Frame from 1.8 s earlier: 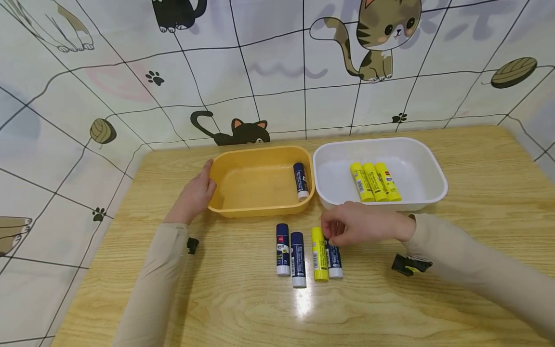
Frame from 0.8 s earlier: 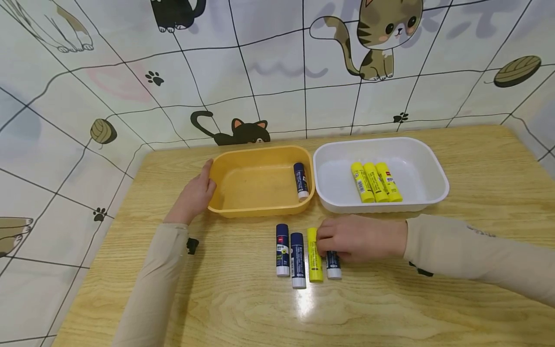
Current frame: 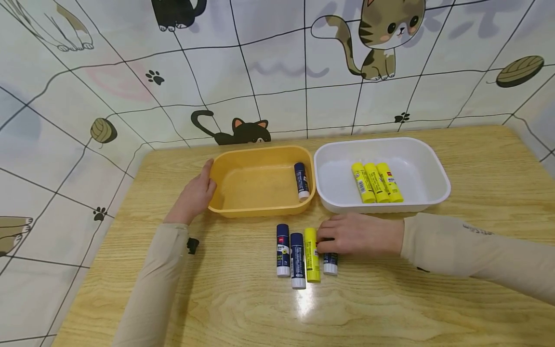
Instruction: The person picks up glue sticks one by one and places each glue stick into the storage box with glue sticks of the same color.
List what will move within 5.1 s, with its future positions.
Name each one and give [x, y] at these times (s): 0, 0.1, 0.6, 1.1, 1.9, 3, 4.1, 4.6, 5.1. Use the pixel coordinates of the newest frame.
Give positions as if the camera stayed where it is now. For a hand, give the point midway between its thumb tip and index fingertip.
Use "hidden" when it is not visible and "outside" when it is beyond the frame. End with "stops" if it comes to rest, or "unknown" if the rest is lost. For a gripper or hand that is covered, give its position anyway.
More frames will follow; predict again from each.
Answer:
dark blue glue stick: [330, 254] [329, 254] [330, 255] [321, 256] [304, 255] [280, 202] [295, 193] [294, 195] hidden
right hand: [329, 251] [330, 251] [331, 252] [323, 251] [306, 250] [291, 195] [299, 191] [296, 195] [288, 196]

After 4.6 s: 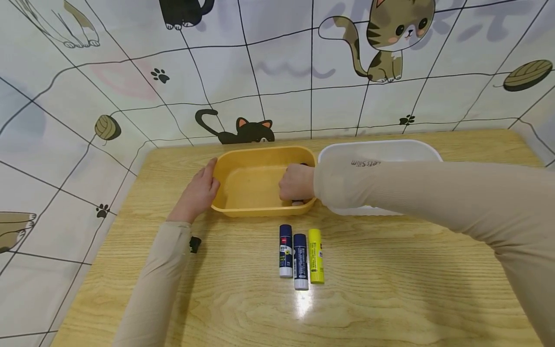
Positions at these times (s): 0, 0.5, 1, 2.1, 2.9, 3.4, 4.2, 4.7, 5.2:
yellow glue stick: [317, 256] [317, 256] [317, 256] [317, 256] [319, 267] [319, 267] [329, 270] [337, 269] [344, 259]
right hand: [300, 196] [292, 197] [289, 199] [308, 245] [316, 253] [314, 253] [325, 258] [334, 257] [340, 241]

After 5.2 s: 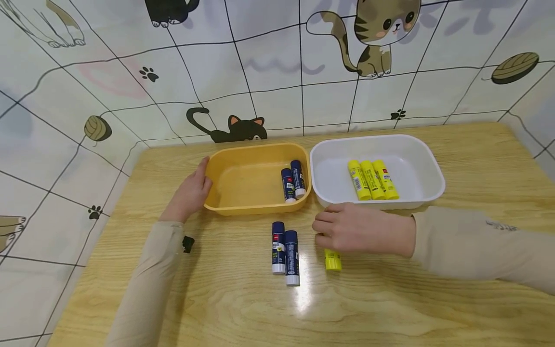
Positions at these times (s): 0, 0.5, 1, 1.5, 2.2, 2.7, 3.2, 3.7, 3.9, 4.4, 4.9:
yellow glue stick: [332, 253] [340, 225] [343, 191] [343, 184] [343, 188] [344, 182] stops
right hand: [331, 237] [342, 207] [348, 180] [346, 175] [348, 184] [346, 179] [346, 191] [322, 221] [315, 233] [298, 254] [290, 261]

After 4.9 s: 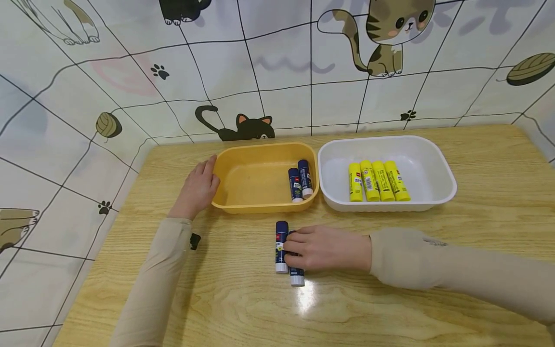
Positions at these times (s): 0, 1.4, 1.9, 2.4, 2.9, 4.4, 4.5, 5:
dark blue glue stick: [297, 262] [300, 271] [297, 264] [300, 247] [303, 223] [286, 190] [284, 192] [282, 194]
right hand: [296, 260] [299, 263] [298, 253] [306, 235] [313, 212] [294, 184] [292, 187] [285, 190]

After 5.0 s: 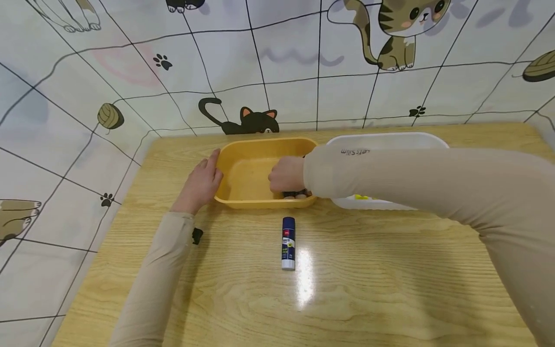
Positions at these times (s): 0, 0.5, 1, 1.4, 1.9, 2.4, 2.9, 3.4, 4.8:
dark blue glue stick: [288, 243] [288, 243] [288, 243] [288, 243] [288, 243] [288, 243] [288, 243] [288, 251] [282, 252]
right hand: [289, 186] [288, 181] [284, 179] [286, 175] [289, 190] [283, 219] [286, 237] [283, 246] [280, 250]

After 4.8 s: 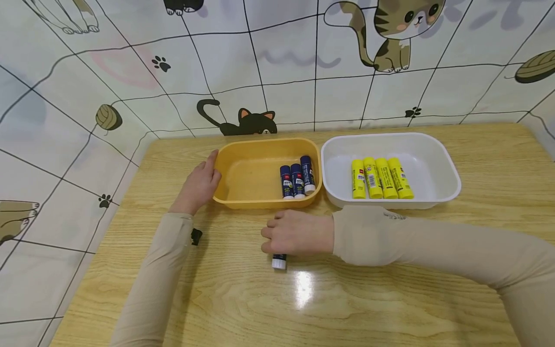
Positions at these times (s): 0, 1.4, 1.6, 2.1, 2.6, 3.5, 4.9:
dark blue glue stick: [280, 252] [278, 240] [280, 235] [283, 222] [278, 206] [274, 186] [275, 193]
right hand: [278, 250] [280, 235] [284, 229] [288, 215] [286, 199] [279, 180] [280, 193]

